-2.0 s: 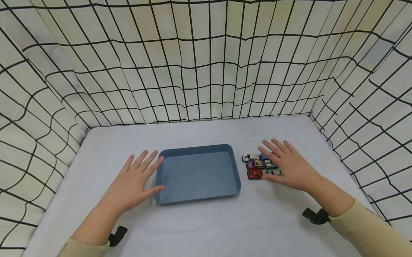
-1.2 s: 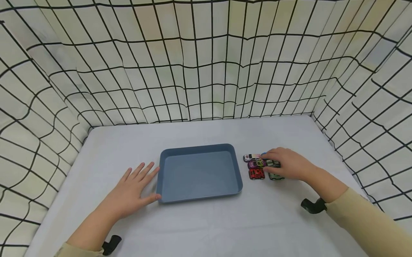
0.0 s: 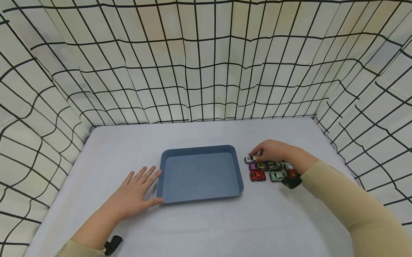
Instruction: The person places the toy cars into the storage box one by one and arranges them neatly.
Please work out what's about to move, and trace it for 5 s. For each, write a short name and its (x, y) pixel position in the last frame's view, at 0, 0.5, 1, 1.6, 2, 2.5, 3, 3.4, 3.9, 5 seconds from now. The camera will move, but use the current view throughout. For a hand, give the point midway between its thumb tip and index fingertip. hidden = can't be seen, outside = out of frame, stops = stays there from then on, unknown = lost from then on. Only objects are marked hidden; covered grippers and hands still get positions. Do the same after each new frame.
white and pink toy car: (253, 159) (253, 159) (253, 154) (250, 151) (237, 151) (207, 166) (188, 178) (181, 187) stops
right hand: (244, 158) (244, 157) (244, 153) (241, 149) (227, 150) (197, 165) (179, 177) (172, 186) (169, 189) (195, 170)

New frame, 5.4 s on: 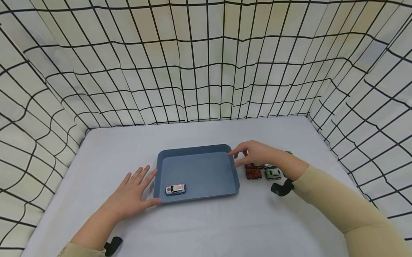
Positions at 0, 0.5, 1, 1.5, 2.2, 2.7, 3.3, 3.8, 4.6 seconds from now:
purple and yellow toy car: (254, 166) (254, 166) (253, 164) (253, 164) (252, 160) (243, 154) (212, 163) (185, 169) (177, 176)
right hand: (223, 160) (242, 159) (245, 163) (245, 164) (245, 158) (234, 154) (204, 160) (177, 166) (168, 174)

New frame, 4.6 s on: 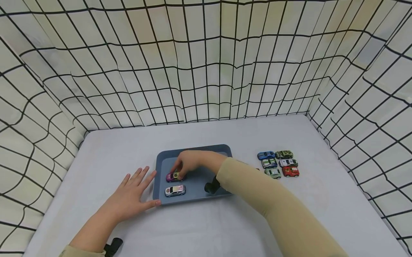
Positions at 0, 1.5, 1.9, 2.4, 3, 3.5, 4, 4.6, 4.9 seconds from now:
red toy car: (253, 174) (253, 174) (253, 174) (253, 174) (253, 174) (252, 174) (253, 174) (250, 166) (246, 160)
right hand: (167, 175) (190, 163) (224, 161) (243, 161) (244, 171) (244, 173) (242, 175) (240, 166) (236, 159)

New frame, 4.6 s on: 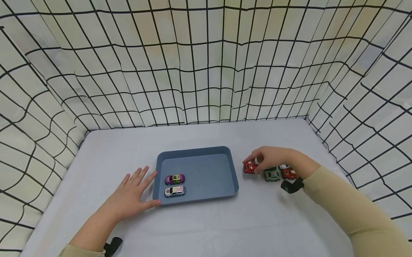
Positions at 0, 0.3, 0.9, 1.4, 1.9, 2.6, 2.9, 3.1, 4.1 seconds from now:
red toy car: (250, 168) (246, 162) (217, 157) (193, 163) (183, 167) (175, 167) stops
right hand: (240, 168) (236, 161) (208, 156) (183, 162) (173, 166) (166, 165) (166, 162) (167, 160) (224, 150)

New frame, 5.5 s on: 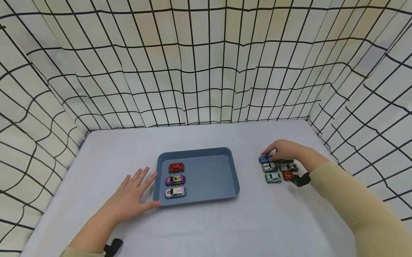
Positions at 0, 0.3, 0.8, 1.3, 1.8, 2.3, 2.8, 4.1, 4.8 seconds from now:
blue toy car: (267, 158) (267, 159) (264, 154) (255, 153) (233, 160) (214, 171) (205, 185) (201, 189) (201, 189)
right hand: (257, 158) (257, 158) (254, 153) (245, 152) (223, 160) (204, 170) (194, 183) (192, 181) (223, 164)

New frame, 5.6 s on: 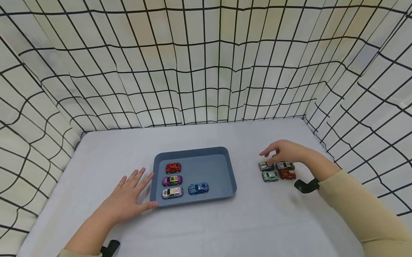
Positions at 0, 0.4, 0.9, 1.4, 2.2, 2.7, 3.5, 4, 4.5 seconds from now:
white, green and navy toy car: (267, 166) (266, 165) (266, 165) (265, 163) (251, 154) (220, 161) (198, 175) stops
right hand: (255, 160) (256, 163) (255, 165) (254, 163) (239, 153) (209, 161) (187, 174) (185, 175) (187, 170)

